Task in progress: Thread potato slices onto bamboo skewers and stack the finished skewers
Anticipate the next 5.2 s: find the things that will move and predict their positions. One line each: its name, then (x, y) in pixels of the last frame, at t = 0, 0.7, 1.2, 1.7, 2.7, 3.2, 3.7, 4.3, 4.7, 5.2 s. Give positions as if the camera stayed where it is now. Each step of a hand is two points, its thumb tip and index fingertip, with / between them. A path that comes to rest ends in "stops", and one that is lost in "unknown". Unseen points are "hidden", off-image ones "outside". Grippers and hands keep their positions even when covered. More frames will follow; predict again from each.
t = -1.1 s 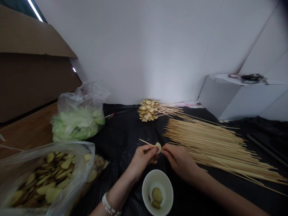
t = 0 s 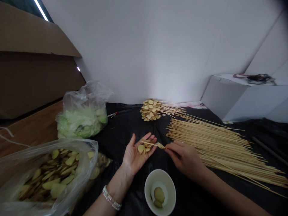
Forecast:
bamboo skewer: (165, 148) (164, 150) (167, 143) (167, 143) (168, 142) (168, 143) (168, 143) (167, 145) stops
half-round potato slice: (141, 148) (141, 151) (144, 139) (145, 139) (141, 134) (141, 135) (141, 135) (142, 136) stops
handful of potato slices: (145, 147) (147, 150) (143, 148) (141, 151) (138, 147) stops
left hand: (138, 135)/(150, 134) (140, 135)/(152, 138) (138, 134)/(147, 135) (142, 136)/(145, 137) (140, 136)/(141, 134) (140, 137)/(141, 134) (141, 137)/(141, 134) (143, 137)/(144, 136) (143, 138)/(144, 136) (140, 136)/(141, 135)
right hand: (168, 149)/(166, 151) (171, 152)/(164, 149) (170, 145)/(167, 146) (171, 144)/(166, 144) (172, 145)/(166, 143) (171, 146)/(166, 145) (171, 146)/(167, 146) (171, 148)/(168, 150) stops

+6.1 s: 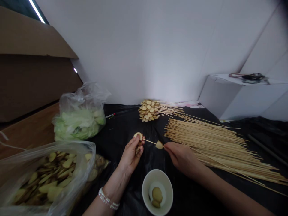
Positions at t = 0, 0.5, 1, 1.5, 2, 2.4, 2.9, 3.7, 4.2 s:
right hand: (167, 149)/(164, 152) (167, 150)/(164, 153) (166, 150)/(165, 155) (167, 150)/(166, 156) (166, 152)/(167, 159) (167, 148)/(165, 153) (169, 147)/(167, 152) (167, 150)/(167, 155) (167, 150)/(167, 155)

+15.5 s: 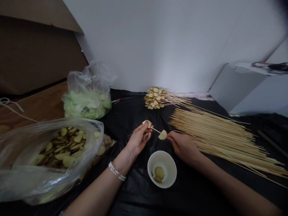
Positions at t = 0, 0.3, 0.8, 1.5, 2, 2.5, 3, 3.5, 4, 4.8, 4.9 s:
left hand: (149, 123)/(150, 124) (148, 122)/(149, 122) (148, 122)/(150, 122) (146, 121)/(148, 122) stops

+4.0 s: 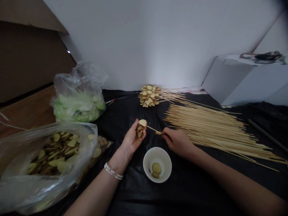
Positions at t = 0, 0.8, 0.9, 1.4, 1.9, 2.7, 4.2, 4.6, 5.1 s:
bamboo skewer: (162, 134) (163, 133) (163, 133) (160, 131) (160, 133) (162, 132) (160, 130) (159, 130) (157, 129)
half-round potato slice: (158, 133) (160, 132) (160, 132) (155, 131) (155, 131) (158, 130) (154, 129) (154, 129) (152, 128)
half-round potato slice: (143, 122) (143, 123) (143, 123) (140, 122) (140, 122) (142, 122) (139, 119) stops
left hand: (138, 120)/(142, 122) (138, 120)/(144, 122) (138, 120)/(144, 122) (137, 120)/(139, 121) (139, 119)/(140, 121) (142, 120)/(142, 121) (144, 121)/(144, 122) (143, 120)/(145, 120) (141, 119)/(138, 115)

